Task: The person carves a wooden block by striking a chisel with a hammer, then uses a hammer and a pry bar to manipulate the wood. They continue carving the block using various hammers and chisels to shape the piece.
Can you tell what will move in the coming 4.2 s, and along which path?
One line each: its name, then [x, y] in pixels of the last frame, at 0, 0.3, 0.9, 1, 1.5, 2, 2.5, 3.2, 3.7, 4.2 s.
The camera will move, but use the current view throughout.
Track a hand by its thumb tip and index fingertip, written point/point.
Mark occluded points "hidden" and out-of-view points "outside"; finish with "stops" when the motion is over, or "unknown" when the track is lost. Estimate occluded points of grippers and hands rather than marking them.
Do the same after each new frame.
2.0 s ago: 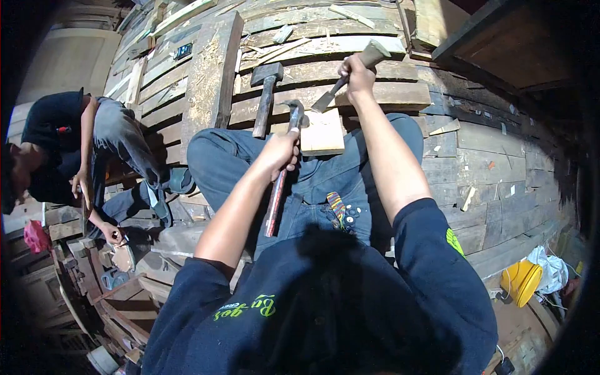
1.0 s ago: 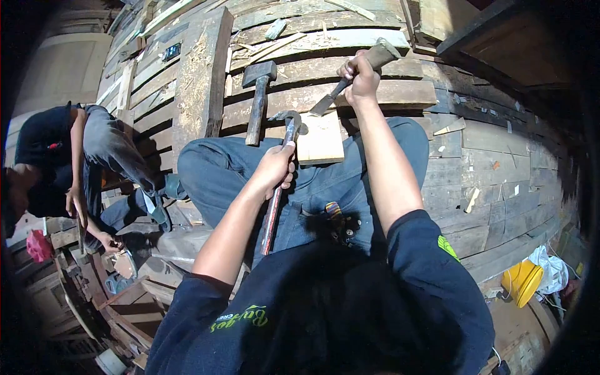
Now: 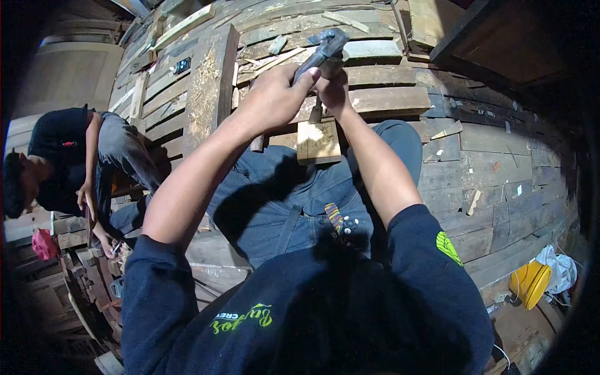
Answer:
claw hammer with red handle: [298, 77] [289, 81] [272, 178] [273, 179] [271, 190] [241, 174] [240, 160] [239, 154] [241, 155] [244, 158]
wooden-handled chisel: [325, 80] [319, 80] [335, 88] [350, 87] [316, 221] [249, 191] [251, 163] [252, 159] stops
pale wooden block: [318, 141] [318, 141] [318, 141] [318, 141] [318, 141] [318, 141] [301, 133] [324, 101] [323, 107] [321, 107]
left hand: [315, 71]/[302, 85] [301, 73]/[289, 84] [276, 143]/[275, 154] [280, 151]/[278, 158] [274, 154]/[281, 168] [249, 157]/[249, 157] [241, 138]/[247, 135] [239, 133]/[243, 130] [243, 133]/[247, 131] [246, 135]/[249, 132]
right hand: [310, 77]/[313, 77] [297, 86]/[304, 79] [318, 86]/[325, 82] [341, 77]/[348, 65] [286, 233]/[306, 217] [273, 213]/[253, 202] [326, 133]/[310, 121] [334, 100]/[332, 90] [323, 111]/[324, 101] [311, 118]/[314, 110]

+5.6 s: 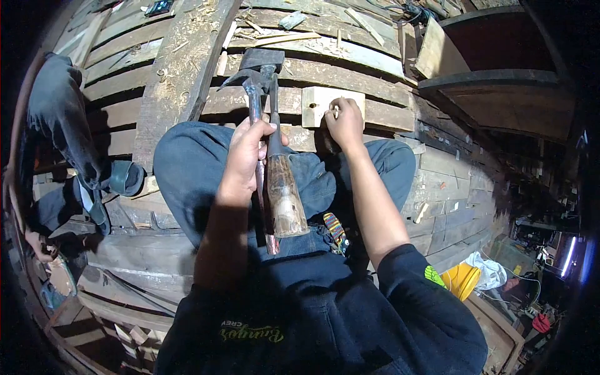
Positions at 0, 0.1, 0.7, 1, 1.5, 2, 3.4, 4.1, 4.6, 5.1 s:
pale wooden block: [332, 108] [332, 108] [332, 108] [333, 108] [330, 108] [332, 107] [335, 91] [323, 94] [316, 133] [316, 133]
right hand: [330, 112]/[334, 103] [328, 113]/[334, 101] [327, 119]/[335, 101] [327, 121]/[335, 101] [330, 107]/[334, 99] [331, 131]/[331, 109] [347, 107]/[366, 98] [340, 106]/[347, 91] [319, 170]/[317, 172] [477, 371]/[458, 371]

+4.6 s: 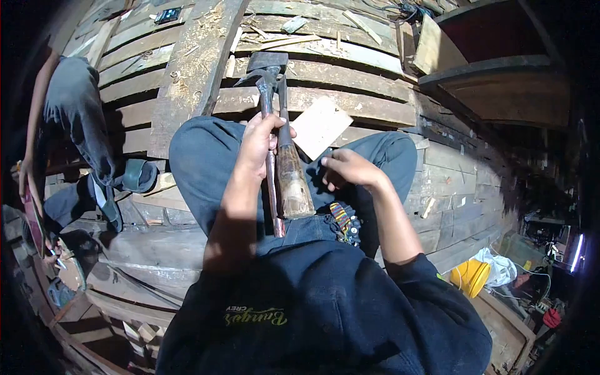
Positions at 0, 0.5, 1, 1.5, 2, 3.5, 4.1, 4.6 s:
pale wooden block: [320, 128] [320, 128] [320, 128] [320, 128] [315, 131] [316, 146] stops
right hand: [324, 159]/[322, 163] [488, 333]/[466, 327] [471, 316]/[441, 320] [476, 303]/[436, 310] [345, 132]/[321, 107] [332, 165]/[331, 147] [522, 300]/[522, 315] [507, 333]/[501, 348]

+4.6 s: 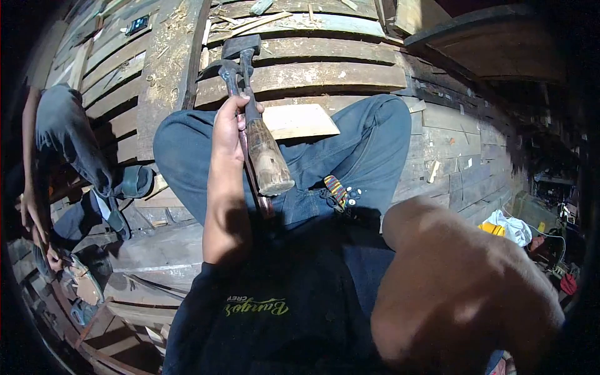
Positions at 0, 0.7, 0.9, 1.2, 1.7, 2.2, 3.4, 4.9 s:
wooden-handled chisel: [257, 127] [257, 126] [258, 127] [257, 127] [259, 129] [260, 128] [262, 129] [274, 122]
pale wooden block: [299, 122] [299, 122] [299, 122] [299, 122] [297, 120] [300, 71] [298, 100] [302, 99]
right hand: [521, 323]/[510, 348] [526, 326]/[498, 350] [526, 326]/[492, 349] [517, 293]/[463, 299] [309, 137]/[300, 118] [317, 82]/[305, 70] [317, 109]/[306, 98] [291, 157]/[276, 145]

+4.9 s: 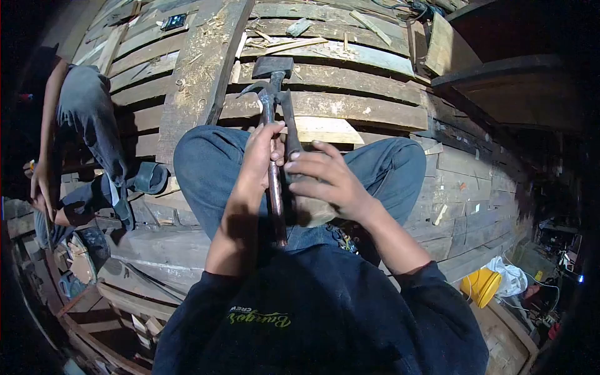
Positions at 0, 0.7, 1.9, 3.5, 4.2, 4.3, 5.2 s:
claw hammer with red handle: [273, 162] [270, 160] [298, 187] [297, 215] [297, 246] [286, 244] [281, 181]
wooden-handled chisel: [297, 159] [382, 117] [371, 139] [357, 134] [358, 141] [355, 141] [369, 153]
left hand: [279, 124]/[282, 129] [276, 121]/[277, 125] [297, 174]/[305, 184] [311, 215]/[292, 207] [323, 244]/[301, 236] [328, 229]/[307, 232] [285, 168]/[287, 189]
right hand: [307, 195]/[296, 183] [388, 110]/[406, 99] [351, 137]/[364, 125] [346, 133]/[354, 123] [351, 134]/[353, 127] [347, 135]/[350, 128] [358, 155]/[359, 150]

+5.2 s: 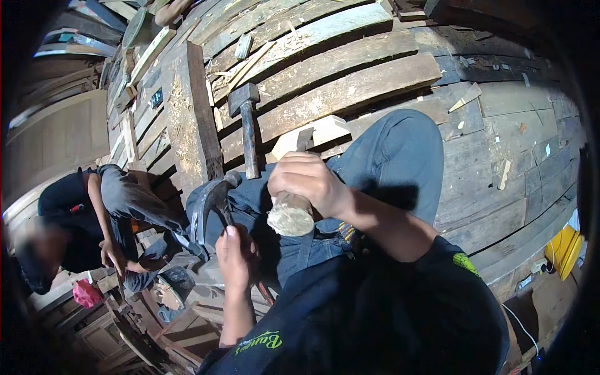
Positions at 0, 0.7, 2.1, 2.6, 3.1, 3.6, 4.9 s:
claw hammer with red handle: [232, 234] [223, 246] [225, 258] [227, 254] [226, 251] [228, 251] [231, 249]
wooden-handled chisel: [297, 183] [243, 254] [244, 267] [245, 262] [245, 257] stops
pale wooden block: [311, 136] [311, 136] [305, 141] [278, 167] [299, 147] [287, 113] [291, 104]
left hand: [229, 224]/[245, 236] [239, 248]/[236, 243] [242, 263]/[235, 259] [244, 256]/[236, 256] [243, 249]/[236, 249] [244, 252]/[238, 249] [247, 252]/[241, 253]
right hand: [279, 195]/[280, 188] [274, 237]/[249, 206] [310, 156]/[299, 146] [277, 221]/[261, 199] [312, 164]/[290, 149] [294, 118]/[279, 109] [301, 106]/[293, 104]

